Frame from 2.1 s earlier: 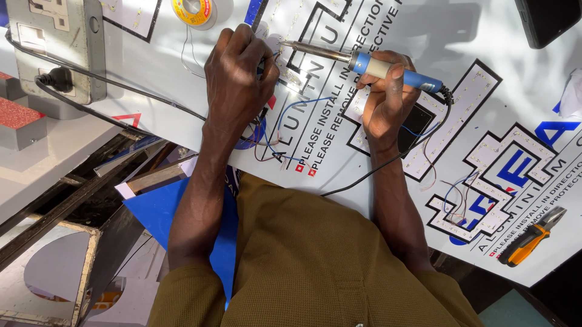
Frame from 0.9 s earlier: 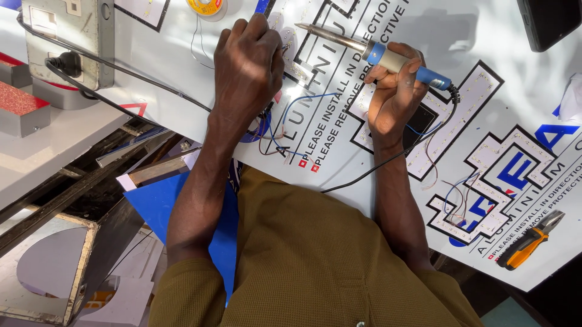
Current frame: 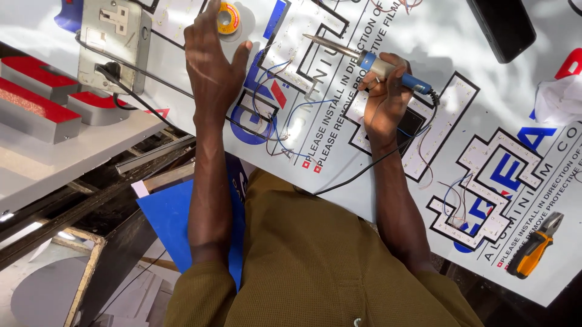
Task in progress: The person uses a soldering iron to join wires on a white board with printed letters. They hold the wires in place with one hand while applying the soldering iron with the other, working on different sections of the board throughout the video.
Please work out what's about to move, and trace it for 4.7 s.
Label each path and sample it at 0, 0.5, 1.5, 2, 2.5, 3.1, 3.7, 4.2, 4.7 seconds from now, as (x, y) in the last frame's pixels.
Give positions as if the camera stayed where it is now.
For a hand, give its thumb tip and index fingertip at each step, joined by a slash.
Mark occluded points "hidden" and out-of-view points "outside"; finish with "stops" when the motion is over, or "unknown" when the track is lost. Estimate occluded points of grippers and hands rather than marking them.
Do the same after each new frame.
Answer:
blue-handled soldering iron: (368, 61) (383, 61) (206, 27) (131, 19) outside outside outside outside (244, 2)
yellow solder spool on small bottle: (226, 19) (212, 24) (200, 46) (200, 46) (200, 46) (200, 46) (200, 46) (160, 45) (107, 43)
grey metal power socket box: (113, 45) (113, 45) (113, 45) (106, 46) (107, 47) (93, 43) stops
blue hot glue gun: (69, 13) (69, 13) (69, 13) (69, 13) (69, 13) outside outside outside outside
left hand: (246, 39)/(214, 3) (222, 35)/(199, 8) (142, 62)/(130, 36) (127, 103)/(58, 50) (133, 82)/(57, 51) outside outside (234, 21)/outside (146, 49)/(93, 19)
right hand: (401, 70)/(384, 59) (410, 79)/(398, 61) (214, 73)/(207, 68) (146, 86)/(132, 65) (129, 29)/(110, 11) outside (288, 5)/outside (290, 36)/(309, 23) (232, 57)/(237, 46)

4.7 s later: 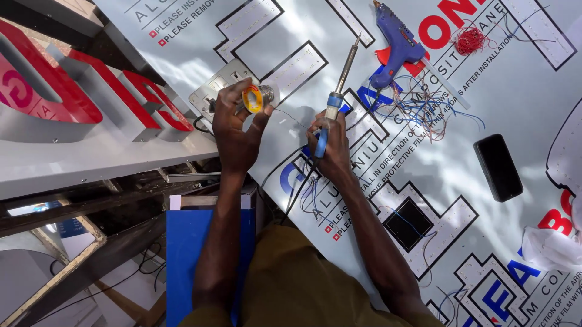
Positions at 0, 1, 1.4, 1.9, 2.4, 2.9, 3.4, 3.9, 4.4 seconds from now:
blue-handled soldering iron: (335, 101) (280, 74) (264, 76) (255, 84) (296, 71) (256, 58) (252, 44) (272, 46) (286, 78)
yellow solder spool on small bottle: (255, 98) (180, 50) stops
grey metal power socket box: (218, 91) (214, 102) (225, 94) (220, 115) (228, 124) stops
left hand: (271, 108)/(250, 82) (260, 81)/(262, 66) (227, 51)/(228, 52) (196, 80)/(198, 80) (194, 78)/(208, 54) (214, 78)/(233, 76) (231, 76)/(240, 69) (223, 71)/(228, 73) (223, 70)/(228, 70)
right hand: (310, 129)/(317, 124) (241, 110)/(257, 92) (226, 118)/(241, 95) (240, 125)/(239, 110) (285, 105)/(289, 97) (251, 81)/(253, 80) (244, 73)/(248, 73) (281, 72)/(282, 47) (302, 75)/(297, 77)

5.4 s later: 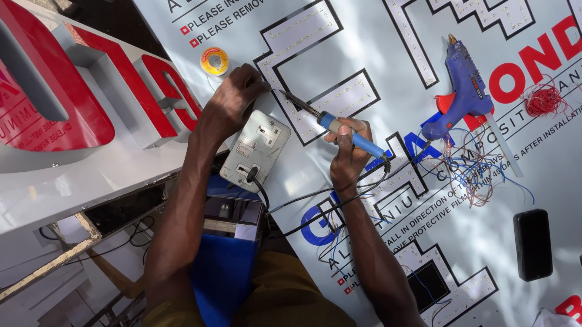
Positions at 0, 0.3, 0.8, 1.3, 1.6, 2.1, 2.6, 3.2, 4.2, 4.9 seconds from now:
left hand: (259, 97)/(266, 91) (261, 93)/(269, 86) (251, 98)/(270, 92) (251, 95)/(271, 90) (251, 95)/(272, 90) (249, 95)/(272, 89) (249, 95)/(272, 90) (251, 102)/(271, 88) (263, 90)/(272, 79) (266, 87)/(274, 79)

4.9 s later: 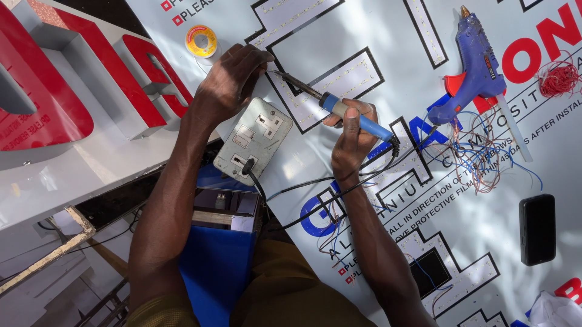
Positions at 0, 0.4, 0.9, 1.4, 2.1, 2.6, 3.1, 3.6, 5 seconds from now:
blue-handled soldering iron: (330, 103) (336, 104) (446, 151) (508, 206) (523, 237) (532, 225) (497, 211) (476, 209) (388, 195)
short thin red wire: hidden hidden hidden hidden hidden hidden (398, 128) (369, 124) (416, 84)
thin reddish wire piece: hidden hidden hidden hidden hidden (489, 221) (440, 201) (418, 193) (343, 169)
left hand: (263, 69)/(272, 60) (251, 62)/(263, 56) (260, 89)/(266, 84) (396, 220)/(391, 206) (455, 191)/(476, 193) (481, 225)/(471, 227) (405, 165)/(405, 164) (385, 148)/(388, 147) (357, 221)/(357, 225)
right hand: (355, 109)/(343, 104) (361, 115)/(351, 106) (482, 179)/(461, 157) (535, 237)/(515, 210) (542, 266)/(516, 246) (554, 263)/(534, 225) (464, 223)/(486, 223) (445, 220)/(463, 225) (367, 211)/(382, 216)

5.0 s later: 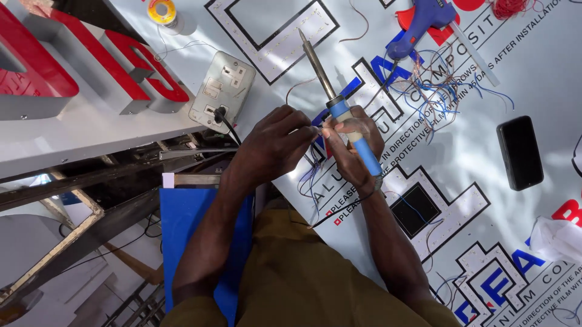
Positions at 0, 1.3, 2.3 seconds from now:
blue-handled soldering iron: (338, 107) (304, 40) (280, 49)
thin reddish wire piece: (293, 88) (173, 13) (183, 0)
left hand: (314, 136)/(314, 138) (212, 29)/(225, 27) (222, 21)/(231, 24)
right hand: (324, 127)/(336, 128) (316, 55)/(321, 47) (294, 58)/(297, 55)

